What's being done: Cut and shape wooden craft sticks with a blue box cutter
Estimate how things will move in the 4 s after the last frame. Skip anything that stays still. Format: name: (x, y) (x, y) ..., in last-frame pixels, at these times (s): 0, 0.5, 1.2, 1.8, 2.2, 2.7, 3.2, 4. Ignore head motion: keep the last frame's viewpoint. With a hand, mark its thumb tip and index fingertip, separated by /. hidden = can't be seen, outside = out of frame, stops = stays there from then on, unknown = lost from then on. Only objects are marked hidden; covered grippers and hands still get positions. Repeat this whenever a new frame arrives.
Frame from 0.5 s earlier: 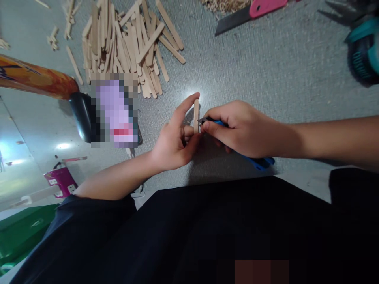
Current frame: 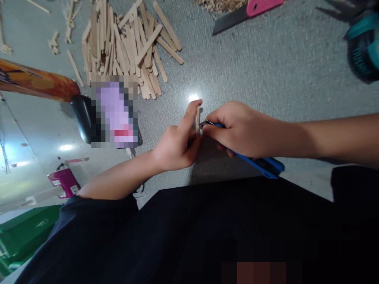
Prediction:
blue box cutter: (244, 151) (244, 150) (237, 144) (233, 144) (234, 145) (233, 146) (235, 145) (232, 142)
left hand: (203, 143)/(197, 101) (202, 145)/(195, 99) (199, 139)/(189, 91) (203, 137)/(191, 89) unknown
right hand: (205, 129)/(222, 140) (202, 129)/(217, 144) (194, 132)/(215, 142) (200, 125)/(214, 139) (200, 127)/(215, 138) (200, 131)/(219, 138) (201, 129)/(217, 137) (197, 127)/(215, 136)

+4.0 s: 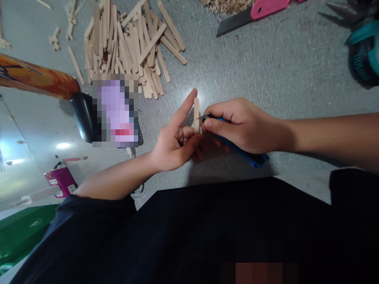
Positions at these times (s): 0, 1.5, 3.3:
right hand: (199, 127)/(217, 137) (203, 126)/(215, 138) (205, 130)/(225, 139)

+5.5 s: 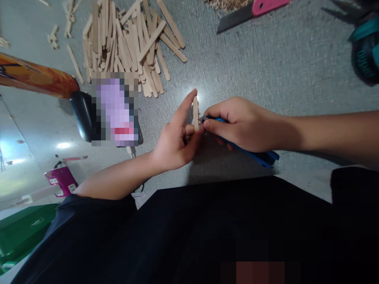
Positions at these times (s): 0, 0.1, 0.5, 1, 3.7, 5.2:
right hand: (202, 126)/(218, 137) (202, 125)/(219, 137) (204, 126)/(222, 135) (199, 127)/(220, 139) (202, 126)/(219, 138) (192, 136)/(221, 143)

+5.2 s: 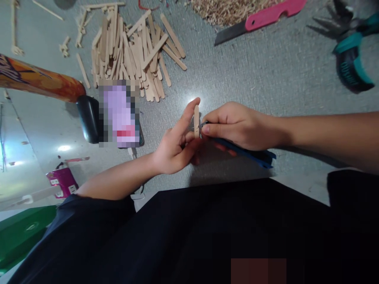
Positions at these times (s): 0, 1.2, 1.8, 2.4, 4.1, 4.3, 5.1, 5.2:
blue box cutter: (239, 148) (230, 141) (228, 143) (230, 145) (234, 147) (234, 147) (237, 151) (238, 151)
left hand: (203, 144)/(195, 99) (203, 136)/(198, 94) (202, 138)/(203, 97) (202, 136)/(201, 98) (195, 134)/(196, 111) (194, 134)/(198, 111) (197, 136)/(204, 111) (196, 137)/(204, 111)
right hand: (191, 138)/(218, 144) (193, 120)/(211, 133) (199, 131)/(210, 143) (199, 128)/(210, 141) (198, 127)/(215, 138) (199, 126)/(215, 138) (196, 130)/(217, 140) (195, 130)/(217, 141)

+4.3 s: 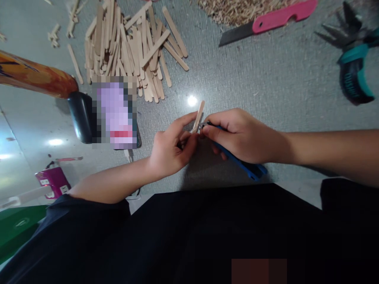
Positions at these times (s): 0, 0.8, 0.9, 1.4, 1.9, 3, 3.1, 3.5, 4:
blue box cutter: (235, 155) (237, 159) (238, 159) (239, 156) (238, 154) (239, 159) (242, 161) (238, 155) (238, 156)
left hand: (194, 138)/(199, 115) (197, 141)/(205, 117) (196, 141)/(206, 116) (196, 140)/(208, 113) (198, 140)/(201, 110) (198, 145)/(213, 114) (198, 146)/(212, 113) (197, 142)/(204, 110) (197, 141)/(202, 109)
right hand: (200, 131)/(215, 144) (196, 134)/(217, 146) (195, 134)/(218, 147) (189, 133)/(216, 149) (190, 133)/(212, 149) (201, 137)/(219, 152) (196, 139)/(218, 152) (193, 133)/(213, 148) (191, 132)/(209, 146)

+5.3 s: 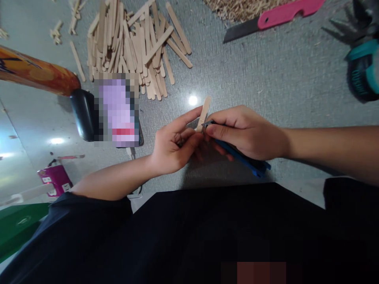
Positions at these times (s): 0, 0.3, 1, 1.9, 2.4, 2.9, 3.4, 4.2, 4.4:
blue box cutter: (237, 152) (237, 154) (238, 152) (233, 135) (235, 126) (232, 130) (231, 133) (232, 145) (237, 151)
wooden craft stick: (202, 118) (201, 119) (201, 116) (201, 118) (190, 121) (188, 114) (189, 107) (198, 113) (201, 115)
left hand: (202, 140)/(208, 105) (201, 140)/(204, 108) (200, 138)/(208, 107) (203, 141)/(201, 101) (194, 123)/(187, 112) (201, 132)/(198, 106) (201, 129)/(204, 112) (201, 138)/(202, 103) (201, 138)/(203, 105)
right hand: (196, 132)/(215, 147) (199, 130)/(217, 145) (196, 134)/(217, 148) (200, 110)/(212, 120) (202, 120)/(214, 121) (197, 127)/(209, 127) (203, 120)/(216, 129) (204, 130)/(212, 137) (203, 129)/(213, 138)

